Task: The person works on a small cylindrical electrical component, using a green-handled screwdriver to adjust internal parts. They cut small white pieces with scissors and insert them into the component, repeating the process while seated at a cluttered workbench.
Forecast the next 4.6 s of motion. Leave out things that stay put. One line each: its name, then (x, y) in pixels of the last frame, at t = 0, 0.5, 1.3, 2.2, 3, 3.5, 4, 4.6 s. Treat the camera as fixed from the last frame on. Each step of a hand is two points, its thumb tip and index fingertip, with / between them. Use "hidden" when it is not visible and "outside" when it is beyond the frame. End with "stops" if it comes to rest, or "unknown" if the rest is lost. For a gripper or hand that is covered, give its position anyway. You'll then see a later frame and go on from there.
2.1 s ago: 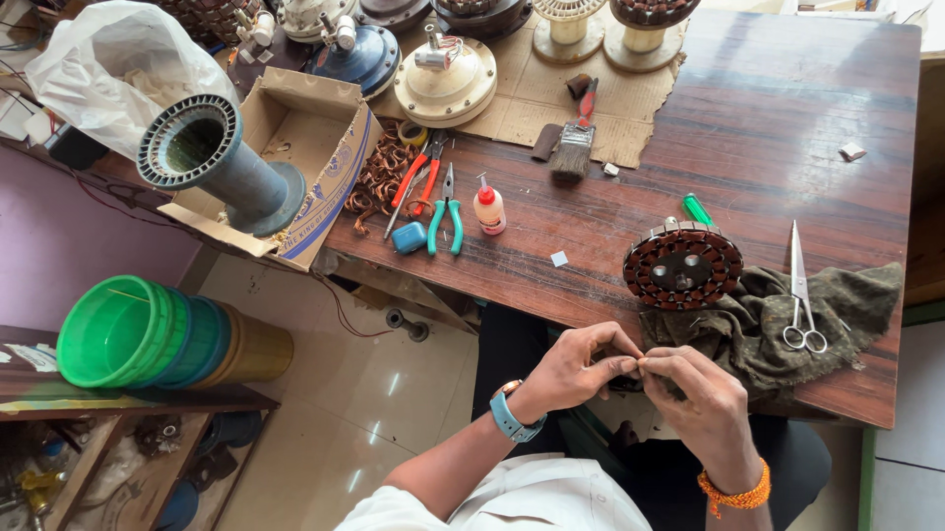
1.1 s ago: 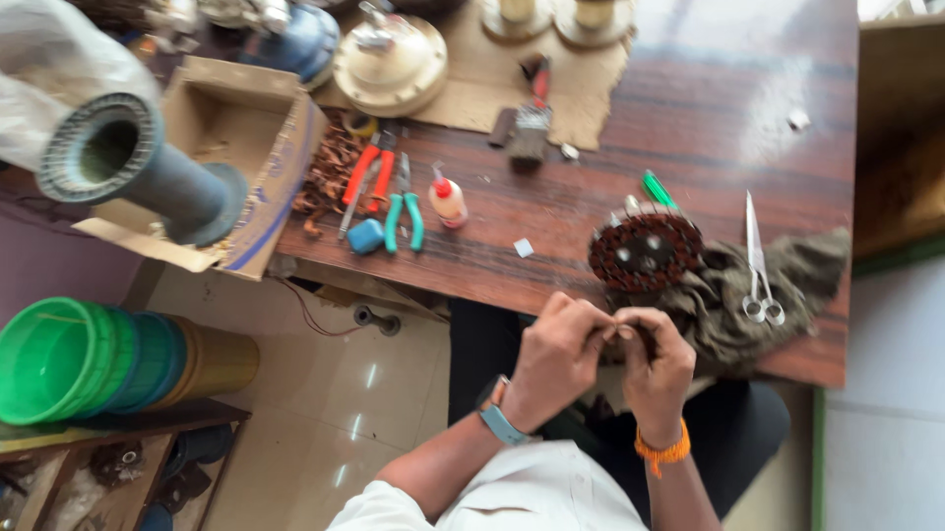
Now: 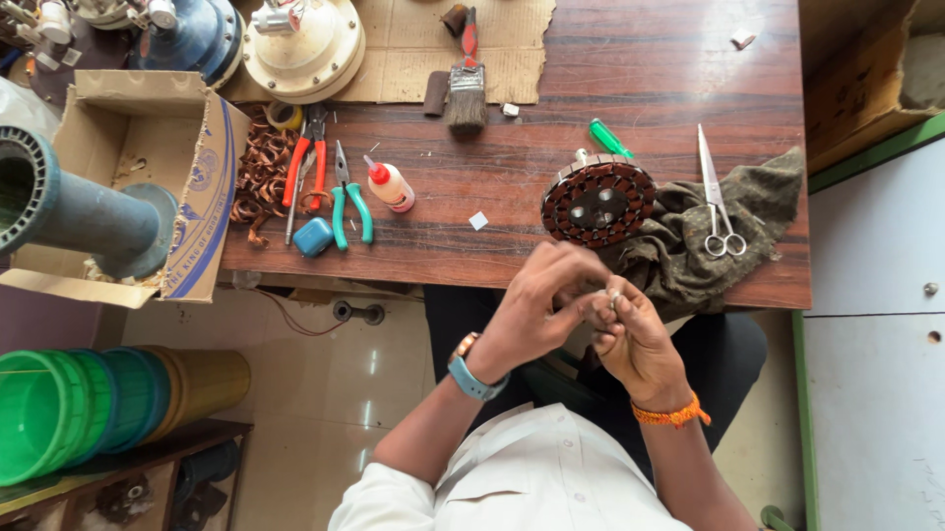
round motor stator with copper windings and shaft: (598, 201) (607, 200) (632, 204) (636, 200) (640, 197) stops
small white insulation piece: (613, 296) (705, 304) (685, 204) (656, 181) (653, 176) (674, 175) (650, 181) (656, 182)
left hand: (602, 297)/(597, 279) (604, 204)/(591, 142) (627, 199)/(609, 115) (626, 196)/(615, 114) (629, 197)/(630, 116) (638, 198)/(631, 116) stops
right hand: (624, 296)/(616, 299) (708, 309)/(711, 302) (687, 199)/(699, 198) (660, 185)/(667, 182) (668, 180)/(664, 169) (682, 172)/(683, 170) (668, 182)/(664, 175) (666, 180)/(671, 176)

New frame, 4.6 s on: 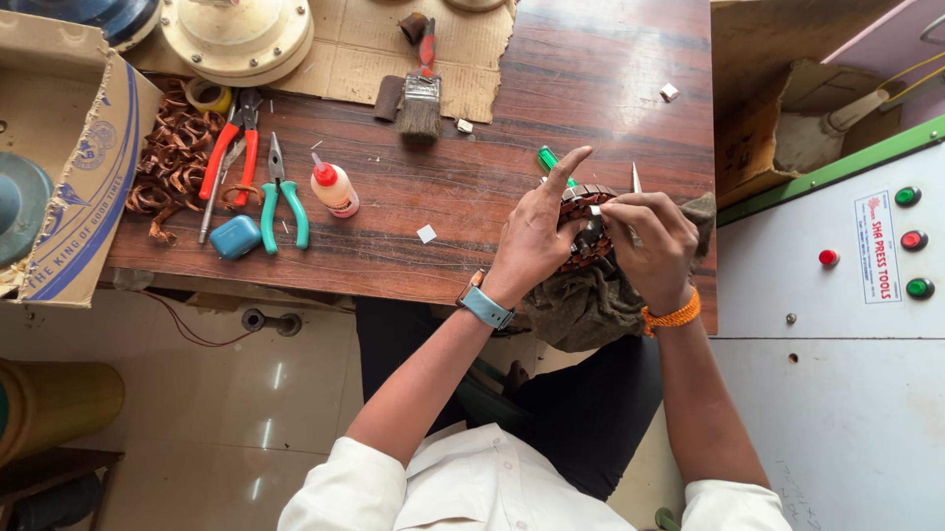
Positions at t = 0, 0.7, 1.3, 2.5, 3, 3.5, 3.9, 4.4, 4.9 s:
round motor stator with copper windings and shaft: (585, 226) (587, 225) (587, 225) (571, 243) (570, 256) (575, 258) (579, 249) (586, 249) (583, 243)
small white insulation piece: (595, 211) (587, 206) (631, 207) (577, 281) (575, 283) (572, 284) (584, 278) (616, 258) (600, 248)
left hand: (580, 222)/(583, 144) (575, 222)/(590, 143) (584, 224)/(582, 138) (568, 260)/(565, 222) (570, 274)/(566, 235) (565, 277)/(600, 230) (573, 269)/(595, 228) (584, 261)/(606, 229) (583, 256)/(604, 225)
right hand: (604, 210)/(609, 207) (601, 210)/(595, 201) (636, 203)/(647, 201) (579, 275)/(590, 284) (576, 276)/(587, 285) (579, 278)/(589, 281) (588, 277)/(603, 273) (618, 254)/(632, 255) (611, 253)/(606, 242)

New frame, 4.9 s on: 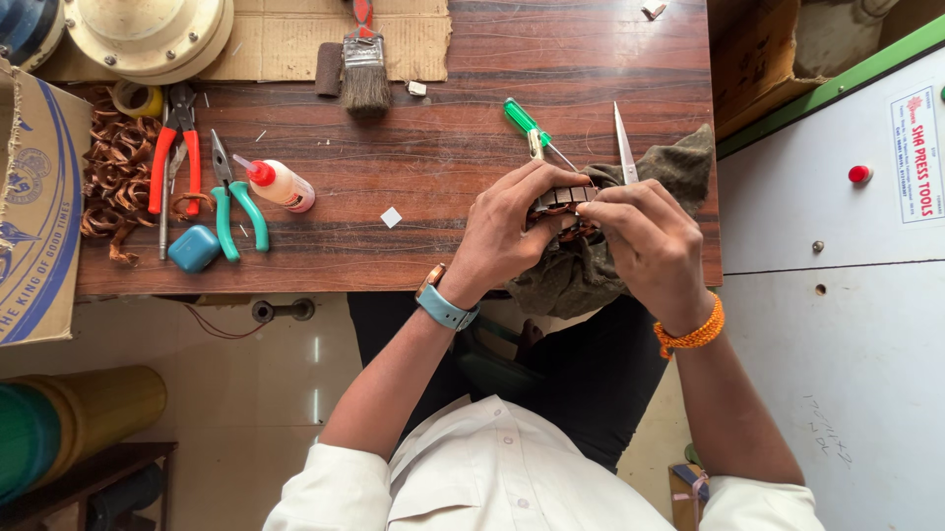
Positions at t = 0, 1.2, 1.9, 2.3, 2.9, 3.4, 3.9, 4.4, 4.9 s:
round motor stator with copper windings and shaft: (563, 204) (557, 212) (583, 203) (570, 211) (552, 241) (553, 263) (554, 268) (552, 260) (555, 243)
small white insulation piece: (580, 208) (564, 219) (589, 207) (575, 227) (556, 255) (559, 292) (565, 298) hidden hidden
left hand: (566, 218)/(583, 181) (555, 228)/(575, 188) (578, 220)/(587, 177) (558, 236)/(579, 187) (562, 268)/(542, 215) (563, 301)/(541, 257) (569, 301)/(546, 263) (570, 275)/(543, 245) (551, 258)/(550, 215)
right hand: (594, 212)/(585, 201) (579, 228)/(574, 215) (612, 218)/(593, 206) (576, 228)/(571, 210) (561, 270)/(585, 222) (557, 293)/(579, 254) (563, 294)/(586, 269) (563, 282)/(584, 241) (576, 249)/(594, 218)

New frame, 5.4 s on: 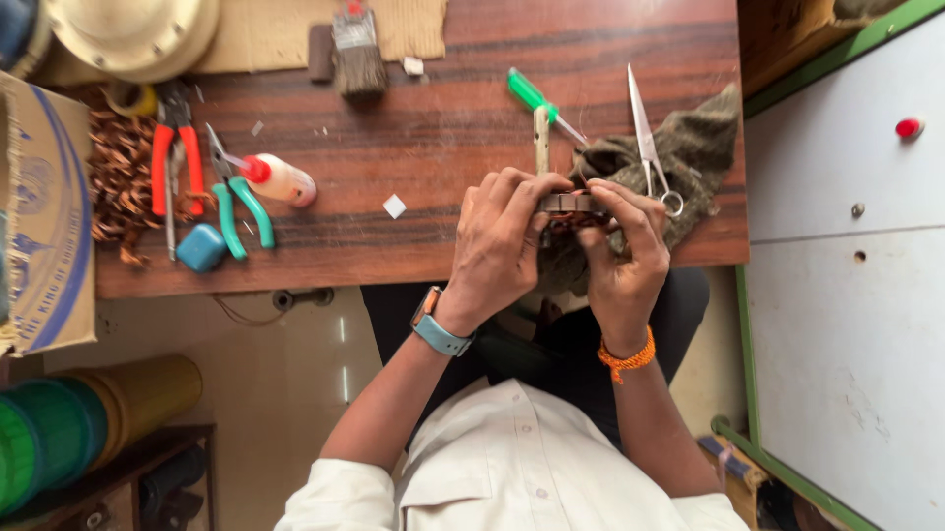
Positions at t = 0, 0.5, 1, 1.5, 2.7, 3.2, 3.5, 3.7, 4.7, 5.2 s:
round motor stator with copper windings and shaft: (567, 207) (546, 201) (537, 207) (536, 216) (537, 201) (534, 199) (536, 196) (536, 195) (554, 193) (554, 192)
green-handled screwdriver: (545, 108) (545, 108) (545, 108) (545, 108) (665, 175) (657, 186) (661, 177) (658, 174) (641, 220) (630, 205)
left hand: (545, 215)/(567, 182) (545, 222)/(549, 169) (544, 223)/(541, 174) (538, 238)/(538, 181) (541, 225)/(543, 168) (540, 217)/(544, 164) (541, 218)/(543, 162) (541, 219)/(544, 161) (552, 216)/(561, 158) (550, 215)/(561, 157)
right hand: (580, 223)/(598, 191) (560, 224)/(567, 195) (568, 222)/(561, 219) (591, 107)/(590, 104) (660, 186)/(691, 137) (649, 193)/(680, 158) (658, 185)/(688, 137) (655, 184)/(680, 144) (601, 202)/(613, 198) (591, 198)/(604, 184)

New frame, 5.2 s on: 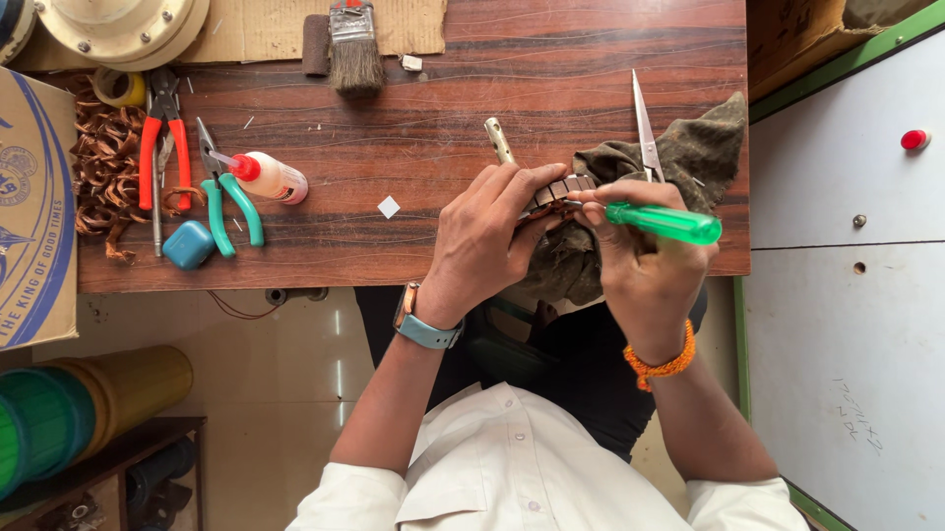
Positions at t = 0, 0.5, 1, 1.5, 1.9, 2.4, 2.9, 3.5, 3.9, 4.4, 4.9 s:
round motor stator with copper windings and shaft: (552, 198) (544, 193) (538, 208) (540, 204) (531, 206) (539, 208) (514, 206) (517, 218) (512, 228) (532, 220) (531, 191)
green-handled screwdriver: (631, 215) (613, 213) (638, 139) (614, 159) (628, 212) (608, 89) (443, 54) stops
left hand: (548, 221)/(560, 162) (547, 203)/(556, 151) (545, 212)/(559, 162) (563, 214)/(567, 164) (560, 221)/(566, 170) (554, 219)/(561, 169) (527, 223)/(527, 168) (532, 236)/(538, 191) (525, 237)/(523, 177) (533, 237)/(532, 199) (531, 202)/(504, 140)
right hand: (590, 205)/(604, 192) (578, 194)/(581, 185) (593, 156)/(600, 136) (577, 178)/(576, 161) (576, 206)/(587, 202) (617, 109)/(615, 88) (561, 212)/(539, 194) (553, 225)/(550, 231) (543, 202)/(550, 219) (537, 205)/(560, 219) (571, 186)/(564, 159)

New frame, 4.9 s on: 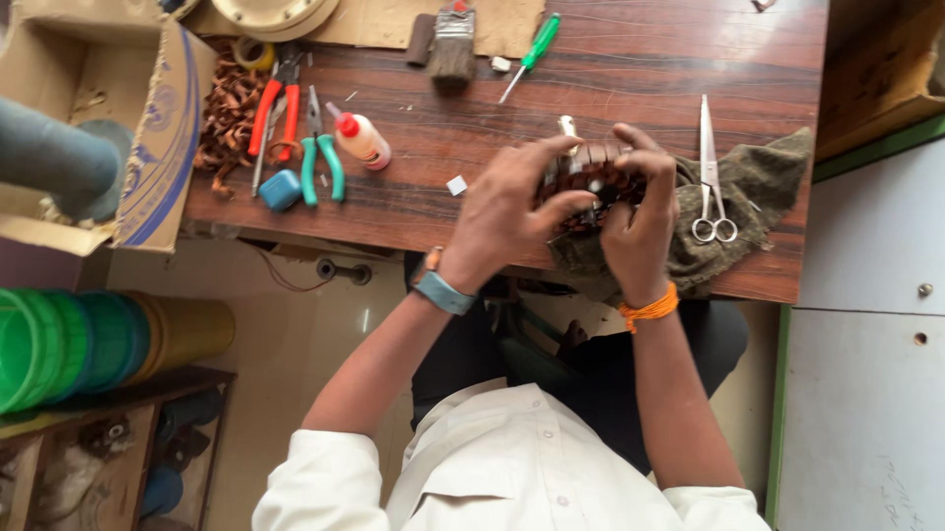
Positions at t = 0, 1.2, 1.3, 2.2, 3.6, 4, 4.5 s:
steel scissors: (709, 173) (716, 194) (718, 194) (786, 271) (623, 321) (647, 321) (711, 218)
small white insulation piece: (456, 186) (429, 227) (434, 238) (584, 277) (626, 257) (612, 241) (594, 279)
left hand: (588, 201)/(572, 141) (433, 236)/(421, 220) (442, 245)/(434, 228) (577, 274)/(588, 263) (623, 246)/(623, 246) (605, 228)/(608, 233) (588, 271)/(596, 261)
right hand: (627, 196)/(625, 167) (730, 249)/(745, 202) (742, 248)/(752, 206) (707, 301)/(707, 278) (603, 388)/(587, 341) (624, 380)/(608, 342) (724, 273)/(729, 241)

